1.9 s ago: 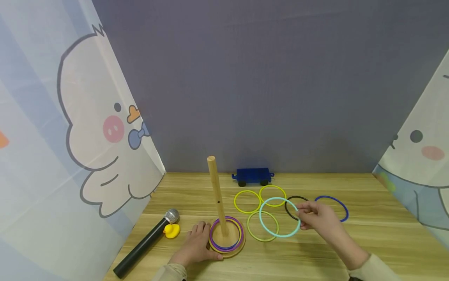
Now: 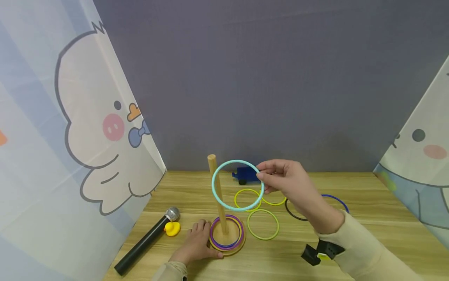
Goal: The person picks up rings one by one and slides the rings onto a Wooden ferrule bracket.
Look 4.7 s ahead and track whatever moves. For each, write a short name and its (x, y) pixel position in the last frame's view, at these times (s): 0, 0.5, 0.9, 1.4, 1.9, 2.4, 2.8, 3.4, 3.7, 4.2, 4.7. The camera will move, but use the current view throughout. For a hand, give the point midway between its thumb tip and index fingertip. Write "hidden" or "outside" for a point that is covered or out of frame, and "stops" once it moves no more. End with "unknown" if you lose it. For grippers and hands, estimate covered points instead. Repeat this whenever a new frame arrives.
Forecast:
light turquoise ring: (238, 185) (224, 171) (223, 170) (224, 197) (226, 224) (226, 229) stops
pale green ring: (263, 225) (263, 225) (263, 225) (263, 225) (263, 225) (263, 225) (263, 225) (264, 224) (268, 231) stops
right hand: (257, 176) (244, 165) (242, 168) (240, 192) (241, 220) (239, 227) (255, 225) (279, 227) (285, 231) (284, 235) (284, 231)

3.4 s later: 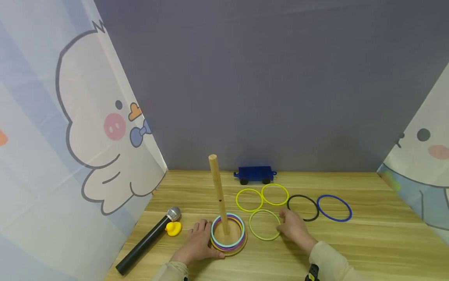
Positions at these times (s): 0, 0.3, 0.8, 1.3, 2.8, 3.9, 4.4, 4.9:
pale green ring: (265, 225) (269, 231) (269, 237) (269, 233) (264, 210) (243, 189) (229, 175) (224, 177)
right hand: (281, 227) (287, 231) (285, 236) (286, 232) (284, 204) (264, 180) (251, 167) (245, 173)

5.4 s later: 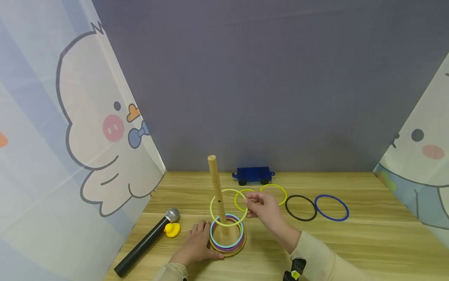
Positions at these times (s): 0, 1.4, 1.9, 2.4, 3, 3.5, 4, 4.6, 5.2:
pale green ring: (229, 208) (227, 230) stops
dark blue ring: (331, 208) (331, 208) (331, 208) (331, 207) (336, 214) (333, 230) (319, 234) (277, 240) (249, 221)
right hand: (245, 203) (276, 218) (327, 216) (347, 219) (358, 230) (356, 239) (339, 236) (293, 237) (265, 211)

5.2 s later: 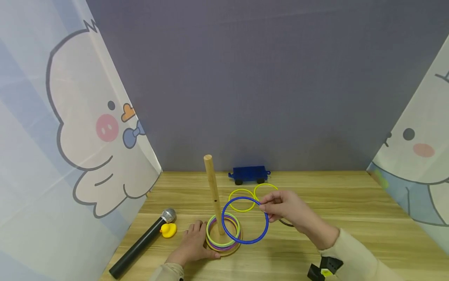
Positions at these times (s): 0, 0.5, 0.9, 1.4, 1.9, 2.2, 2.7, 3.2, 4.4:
dark blue ring: (245, 220) (226, 197) (218, 171) (221, 190) (224, 216) (224, 226) stops
right hand: (261, 210) (245, 187) (239, 166) (239, 185) (239, 212) (238, 223) (236, 226) (266, 220) (309, 227)

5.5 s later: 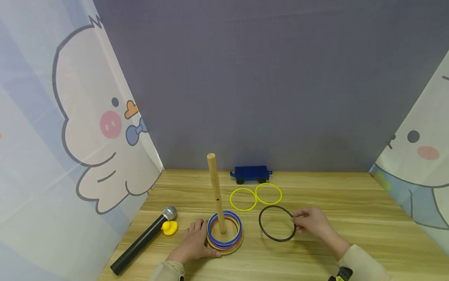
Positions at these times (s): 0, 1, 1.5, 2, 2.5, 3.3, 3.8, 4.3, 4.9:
black ring: (277, 223) (248, 207) (232, 174) (224, 171) (220, 176) (225, 220) (225, 225) stops
bright yellow ring: (269, 194) (269, 194) (269, 194) (269, 194) (269, 194) (269, 194) (269, 194) (269, 194) (274, 205)
right hand: (295, 224) (264, 199) (254, 167) (244, 167) (239, 171) (238, 217) (239, 219) (270, 207) (284, 220)

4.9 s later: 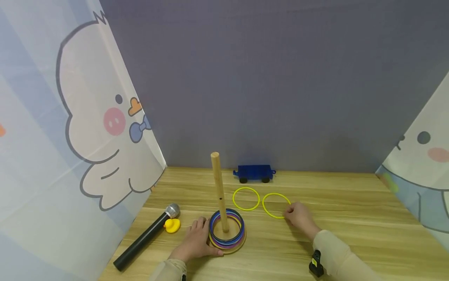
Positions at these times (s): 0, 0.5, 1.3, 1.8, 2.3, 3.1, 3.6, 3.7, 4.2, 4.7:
bright yellow ring: (277, 205) (286, 233) (274, 226) (260, 226) (253, 228) (226, 178) (225, 188) (226, 197) (226, 223) (227, 224)
right hand: (288, 220) (304, 234) (290, 224) (275, 221) (267, 218) (248, 171) (243, 185) (242, 193) (240, 219) (249, 211)

